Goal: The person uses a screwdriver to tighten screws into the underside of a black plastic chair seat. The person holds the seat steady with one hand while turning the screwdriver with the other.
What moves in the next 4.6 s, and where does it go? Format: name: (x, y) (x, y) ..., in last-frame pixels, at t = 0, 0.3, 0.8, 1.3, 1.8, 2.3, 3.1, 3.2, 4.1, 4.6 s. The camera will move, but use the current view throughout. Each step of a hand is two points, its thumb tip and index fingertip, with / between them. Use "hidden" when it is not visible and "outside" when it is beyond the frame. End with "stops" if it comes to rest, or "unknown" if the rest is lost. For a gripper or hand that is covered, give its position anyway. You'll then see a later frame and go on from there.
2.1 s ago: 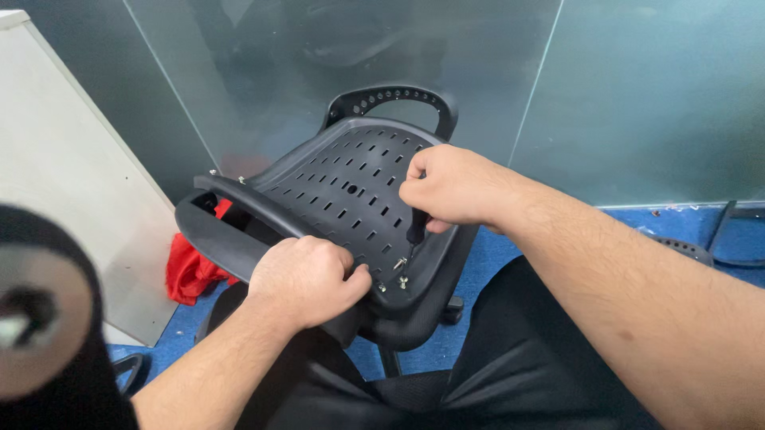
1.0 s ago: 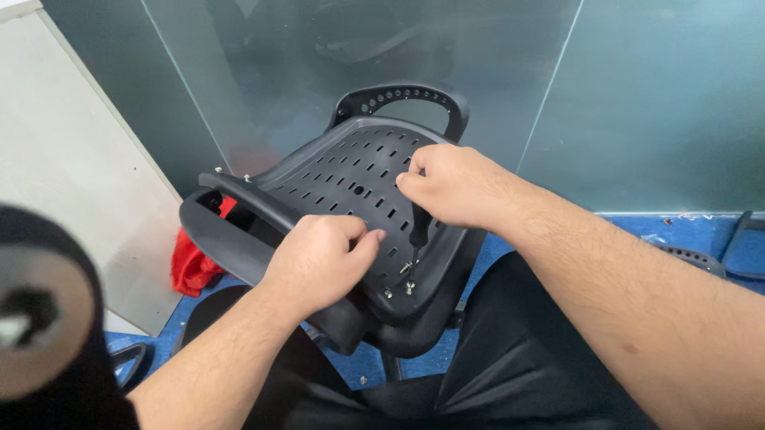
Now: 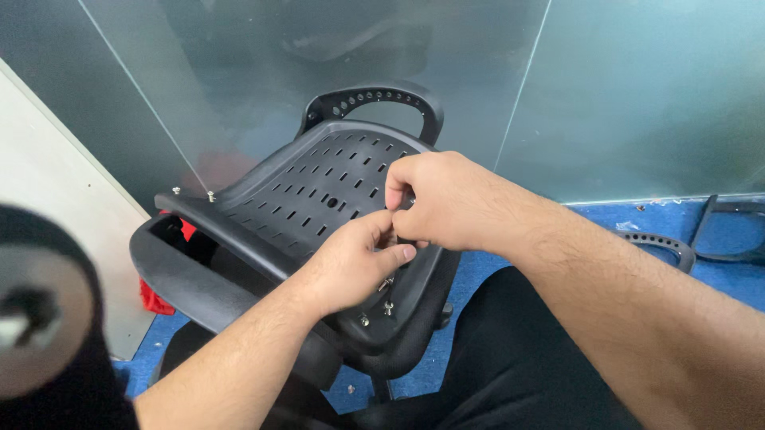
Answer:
left hand: (414, 253)/(416, 242) (406, 253)/(396, 248) (418, 250)/(413, 232) (416, 251)/(413, 232) (415, 249)/(417, 239) (413, 249)/(414, 226) (405, 247)/(400, 239) (404, 252)/(387, 249) (411, 253)/(417, 238) (413, 261)/(398, 243)
right hand: (395, 222)/(399, 213) (399, 207)/(412, 189) (406, 221)/(397, 219) (402, 229)/(390, 213) (405, 222)/(410, 215) (393, 226)/(393, 222) (389, 221)/(379, 205) (394, 206)/(391, 190) (401, 226)/(387, 217) (399, 216)/(382, 196)

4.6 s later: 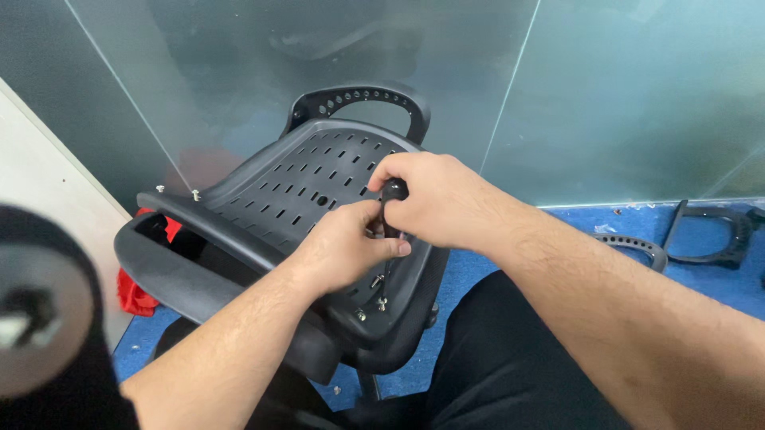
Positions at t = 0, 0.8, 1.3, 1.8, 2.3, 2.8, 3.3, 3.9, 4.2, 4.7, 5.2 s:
black-handled screwdriver: (392, 227) (418, 226) (381, 233) (369, 235) (359, 239) (354, 231) (358, 235) (358, 237) (357, 241) (356, 228) (359, 231)
left hand: (406, 253)/(391, 236) (369, 279)/(375, 270) (380, 241)/(393, 246) (381, 256)/(375, 242) (375, 266)/(378, 245) (370, 262)/(363, 240) (370, 259)/(379, 234) (365, 245)/(379, 241) (366, 248)/(379, 239) (368, 243)/(378, 232) (369, 246)/(382, 229)
right hand: (393, 208)/(376, 188) (430, 208)/(427, 182) (373, 213)/(361, 202) (367, 233)/(364, 216) (338, 213)/(368, 196) (352, 217)/(358, 192) (343, 220)/(321, 201) (351, 218)/(350, 209) (348, 224)/(350, 211) (361, 202)/(348, 187) (354, 208)/(351, 193)

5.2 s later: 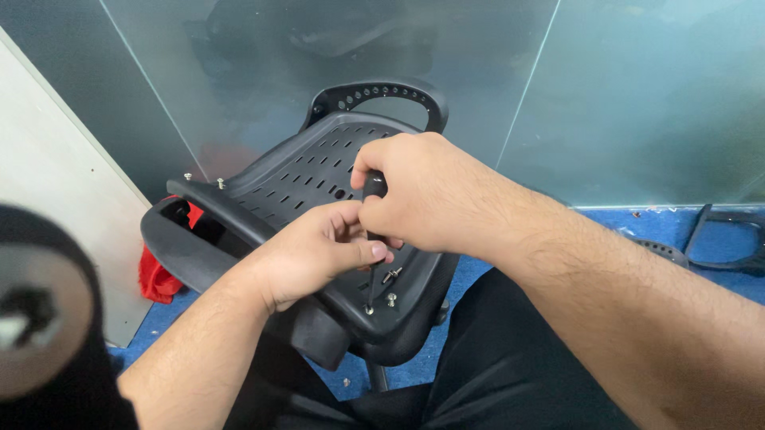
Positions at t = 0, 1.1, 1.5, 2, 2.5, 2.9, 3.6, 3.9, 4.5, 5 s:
black-handled screwdriver: (375, 234) (370, 227) (367, 227) (369, 225) stops
left hand: (385, 249)/(398, 233) (381, 245)/(393, 237) (386, 249)/(393, 234) (386, 247)/(395, 227) (380, 240)/(385, 221) (381, 242)/(386, 220) (377, 238)/(376, 232) (379, 239)/(374, 233) (379, 241)/(392, 228) (383, 243)/(371, 234)
right hand: (372, 211)/(369, 196) (373, 195)/(349, 175) (368, 194)/(350, 173) (374, 195)/(360, 170) (366, 193)/(350, 162) (346, 185)/(337, 144) (372, 185)/(350, 163) (348, 176)/(340, 141) (377, 185)/(363, 170) (366, 181)/(358, 161)

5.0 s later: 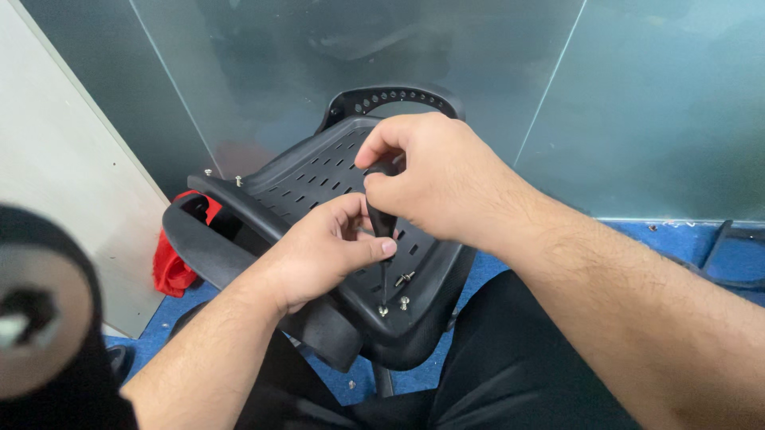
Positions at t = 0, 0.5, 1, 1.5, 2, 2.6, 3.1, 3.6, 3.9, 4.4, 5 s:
left hand: (394, 246)/(382, 237) (397, 243)/(401, 226) (393, 242)/(396, 227) (397, 242)/(382, 232) (393, 242)/(384, 230) (395, 239)/(403, 229) (394, 242)/(401, 234) (399, 244)/(406, 229) (396, 248)/(402, 237) (388, 251)/(403, 243) (392, 249)/(407, 237)
right hand: (380, 183)/(372, 163) (376, 185)/(375, 167) (380, 180)/(375, 159) (381, 186)/(373, 160) (379, 181)/(377, 158) (385, 183)/(365, 176) (385, 185)/(366, 173) (383, 186)/(367, 172) (360, 183)/(355, 151) (376, 183)/(358, 159) (397, 196)/(364, 169)

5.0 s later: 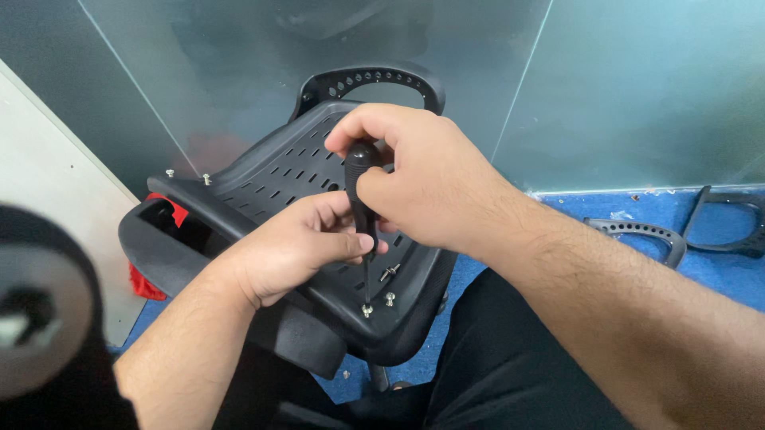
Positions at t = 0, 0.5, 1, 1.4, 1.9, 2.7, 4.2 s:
black-handled screwdriver: (363, 216) (364, 220) (381, 227) (383, 221) (379, 220) (373, 225) (374, 226)
silver screw: (367, 311) (369, 307) (378, 308) (379, 305) (379, 311) stops
left hand: (375, 239)/(391, 225) (383, 242)/(385, 239) (390, 250)/(402, 252) (387, 244)/(404, 243) (386, 249)/(402, 240) (391, 259)/(393, 234) (385, 252)/(395, 237)
right hand: (377, 183)/(341, 156) (348, 188)/(346, 149) (370, 208)/(367, 184) (363, 182)/(358, 176) (376, 184)/(346, 172) (362, 192)/(364, 156) (344, 189)/(328, 155)

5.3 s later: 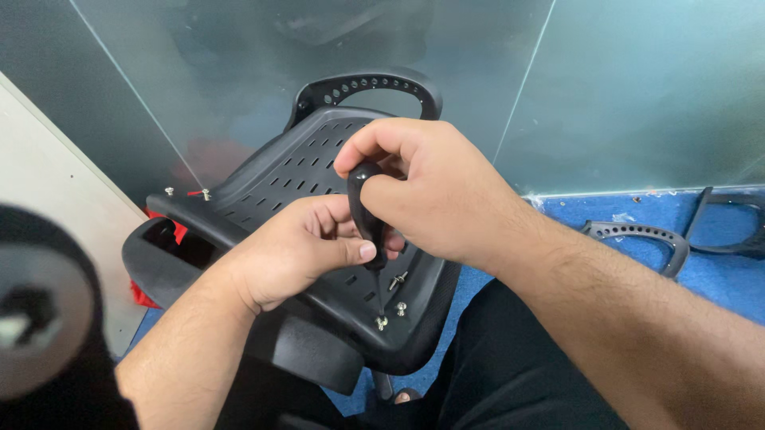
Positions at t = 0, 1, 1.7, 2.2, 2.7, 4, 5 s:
black-handled screwdriver: (369, 227) (369, 222) (366, 223) (369, 221) (366, 223) (390, 224) (418, 222)
left hand: (373, 252)/(396, 234) (376, 250)/(391, 238) (374, 249)/(389, 234) (374, 244)/(391, 235) (378, 252)/(388, 238) (397, 253)/(410, 248) (381, 327)/(375, 317)
right hand: (370, 188)/(344, 176) (375, 195)/(344, 168) (368, 189)/(338, 168) (377, 184)/(348, 160) (368, 189)/(347, 169) (389, 176)/(366, 172) (418, 187)/(409, 160)

